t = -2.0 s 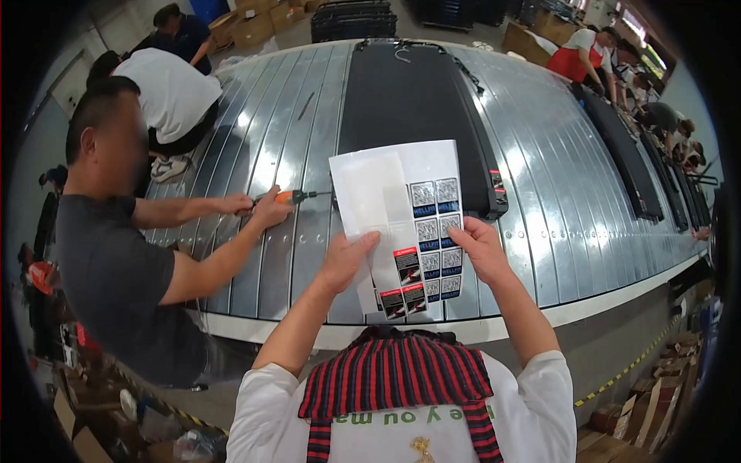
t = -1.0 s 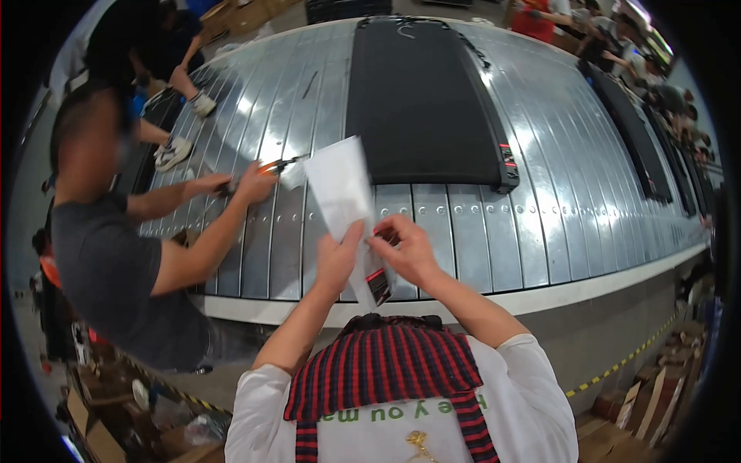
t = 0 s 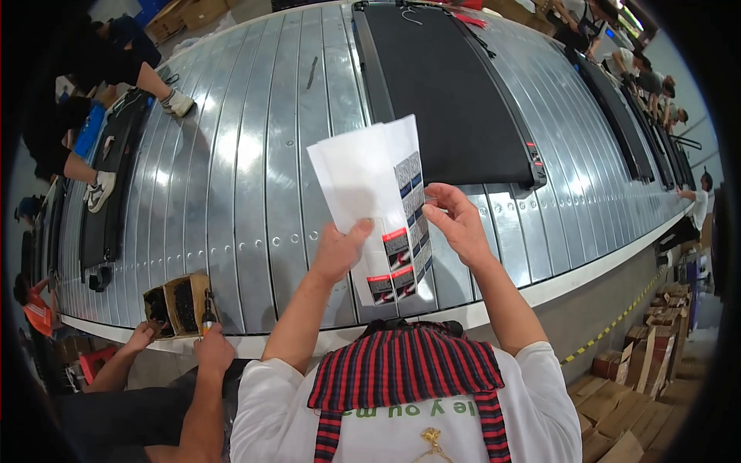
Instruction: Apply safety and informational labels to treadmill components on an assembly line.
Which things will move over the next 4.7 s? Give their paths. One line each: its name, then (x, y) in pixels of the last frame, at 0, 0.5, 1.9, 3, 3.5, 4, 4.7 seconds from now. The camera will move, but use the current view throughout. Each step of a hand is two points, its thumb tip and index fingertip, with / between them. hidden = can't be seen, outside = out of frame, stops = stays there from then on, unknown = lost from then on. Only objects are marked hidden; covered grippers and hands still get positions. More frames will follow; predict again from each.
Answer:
white label backing sheets: (373, 208) (368, 207) (341, 213) (395, 236) (359, 271) (351, 213) (354, 205)
blue QR code label: hidden hidden hidden (369, 245) (410, 142) (392, 141) (391, 141)
left hand: (367, 221)/(371, 212) (351, 224)/(355, 212) (335, 216)/(350, 208) (378, 233)/(383, 226) (362, 250)/(355, 254) (368, 200)/(370, 200) (370, 195)/(377, 191)
right hand: (428, 208)/(431, 188) (370, 236)/(366, 217) (372, 209)/(368, 207) (387, 229)/(383, 224) (420, 157)/(422, 161) (406, 158)/(407, 162) (405, 158)/(407, 162)

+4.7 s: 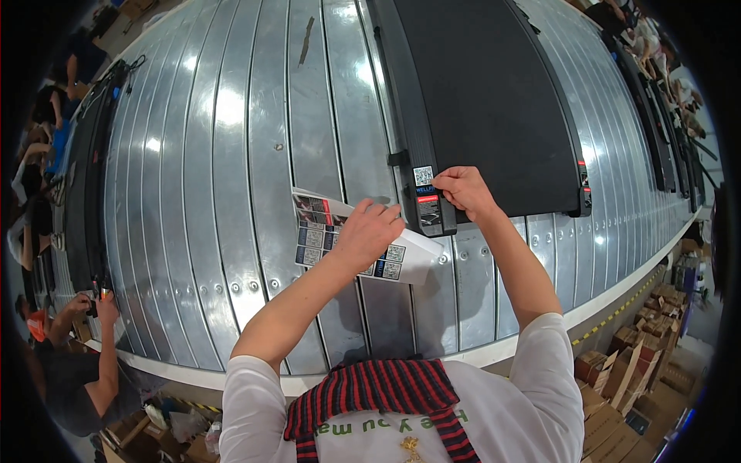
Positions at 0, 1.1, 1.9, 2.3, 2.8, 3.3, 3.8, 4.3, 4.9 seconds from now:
white label backing sheets: (365, 245) (380, 255) (249, 397) (212, 436) (154, 426) (133, 403) (114, 375) (135, 384) (154, 404)
left hand: (386, 232)/(395, 226) (408, 234)/(402, 233) (225, 425)/(224, 409) (201, 450)/(197, 440) (157, 440)/(155, 428) (135, 414)/(134, 401) (117, 385)/(120, 369) (134, 391)/(140, 381) (159, 415)/(165, 406)
right hand: (434, 181)/(435, 185) (444, 186)/(439, 170) (278, 354)/(269, 350) (224, 424)/(223, 419) (172, 427)/(164, 417) (146, 411)/(139, 403) (118, 379)/(117, 371) (145, 391)/(142, 385) (168, 414)/(168, 410)

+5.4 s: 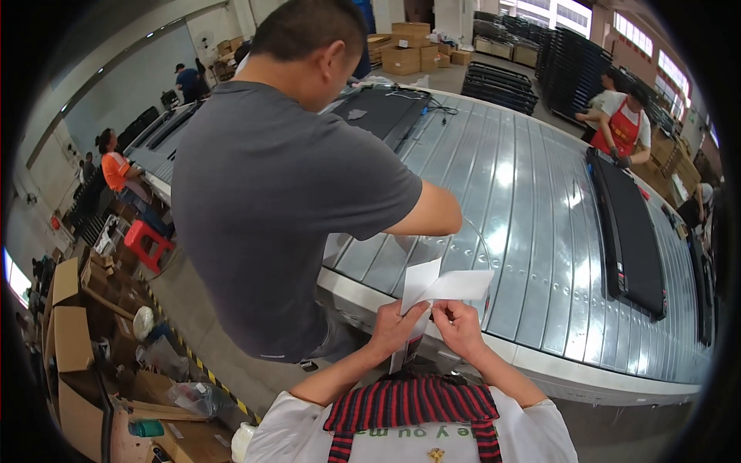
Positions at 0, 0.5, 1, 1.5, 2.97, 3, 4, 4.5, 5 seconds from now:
white label backing sheets: (426, 296) (526, 290) (561, 252) (544, 247) (477, 303) (476, 307) (399, 346) (388, 348) hidden
red and black warning label: hidden hidden (554, 267) (533, 268) (491, 263) (486, 267) (385, 369) (244, 461) (321, 364)
left hand: (424, 306)/(421, 306) (530, 295)/(525, 296) (556, 256)/(552, 261) (537, 265)/(532, 260) (451, 311)/(454, 300) (450, 314)/(456, 302) (383, 354)/(382, 344) (366, 364)/(370, 354) (377, 353)/(382, 347)
right hand: (432, 313)/(435, 310) (542, 301)/(537, 302) (559, 274)/(563, 267) (549, 264)/(547, 255) (505, 301)/(502, 268) (501, 305)/(496, 275) (433, 341)/(414, 310) outside (404, 456)/(347, 408)

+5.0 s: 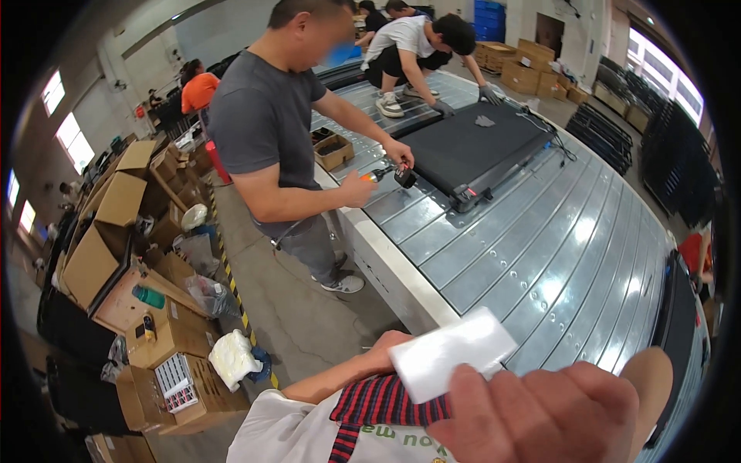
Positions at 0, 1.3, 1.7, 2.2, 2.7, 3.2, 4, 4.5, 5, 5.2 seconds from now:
white label backing sheets: hidden (419, 349) (417, 324) (420, 287) (429, 238) (446, 208) stops
red and black warning label: (452, 353) (304, 272) (352, 251) (458, 223) (495, 212) (482, 204) stops
left hand: (418, 351)/(425, 347) (388, 353)/(395, 351) (400, 323)/(407, 323) (396, 280)/(404, 278) (419, 224)/(425, 225) (443, 200)/(445, 203) (453, 202)/(455, 202) stops
right hand: (474, 462)/(471, 404) (358, 335)/(372, 315) (369, 300)/(390, 284) (323, 268)/(319, 246) (498, 209)/(499, 213) (486, 204)/(486, 206) unknown

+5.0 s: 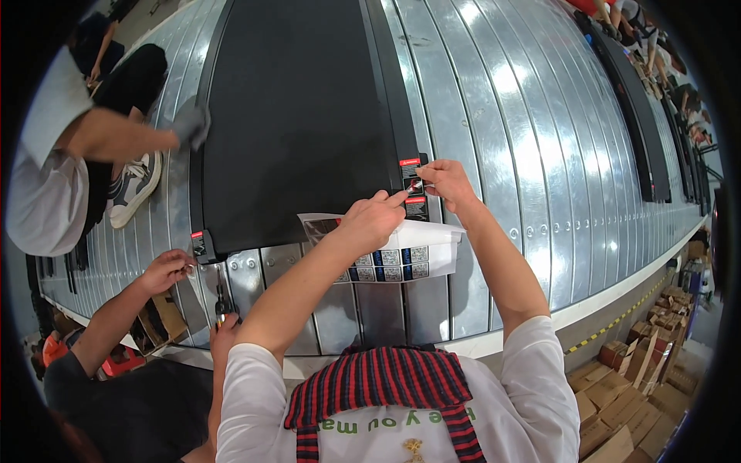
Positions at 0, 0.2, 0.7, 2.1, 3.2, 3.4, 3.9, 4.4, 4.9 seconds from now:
white label backing sheets: (388, 251) (387, 250) (383, 249) (280, 333) (406, 428) (408, 421) (319, 418) (262, 410) (268, 347)
blue QR code label: hidden hidden hidden hidden hidden hidden hidden (316, 425) (329, 378)
left hand: (385, 225)/(391, 223) (384, 223)/(392, 222) (383, 221)/(391, 220) (280, 350)/(283, 310) (388, 450)/(416, 402) (391, 437)/(414, 392) (319, 438)/(331, 394) (269, 430)/(271, 385) (241, 360)/(241, 327)
right hand: (417, 169)/(420, 172) (417, 169)/(420, 172) (412, 176)/(423, 170) (336, 370)/(339, 352) (437, 435)/(443, 420) (441, 434)/(444, 417) (370, 434)/(370, 424) (303, 423)/(300, 417) (347, 389)/(344, 383)

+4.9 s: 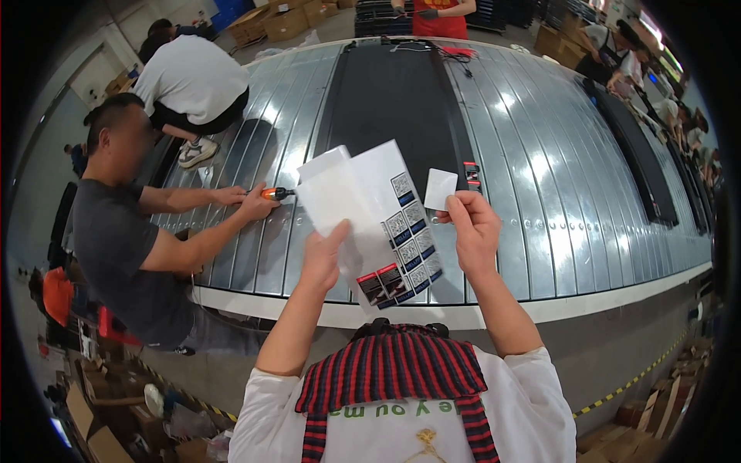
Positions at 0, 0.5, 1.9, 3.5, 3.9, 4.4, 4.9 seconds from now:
white label backing sheets: (370, 226) (404, 222) (284, 225) (287, 213) (292, 213) (298, 210) (249, 225)
blue QR code label: (440, 190) (381, 242) (323, 180) hidden (324, 182) (326, 175) hidden
left hand: (349, 222)/(350, 213) (399, 232)/(401, 227) (294, 215)/(295, 216) (297, 207)/(300, 205) (302, 204)/(304, 202) (308, 198)/(312, 197) (230, 228)/(235, 223)
right hand: (450, 201)/(447, 202) (407, 236)/(403, 227) (329, 179)/(331, 182) unknown

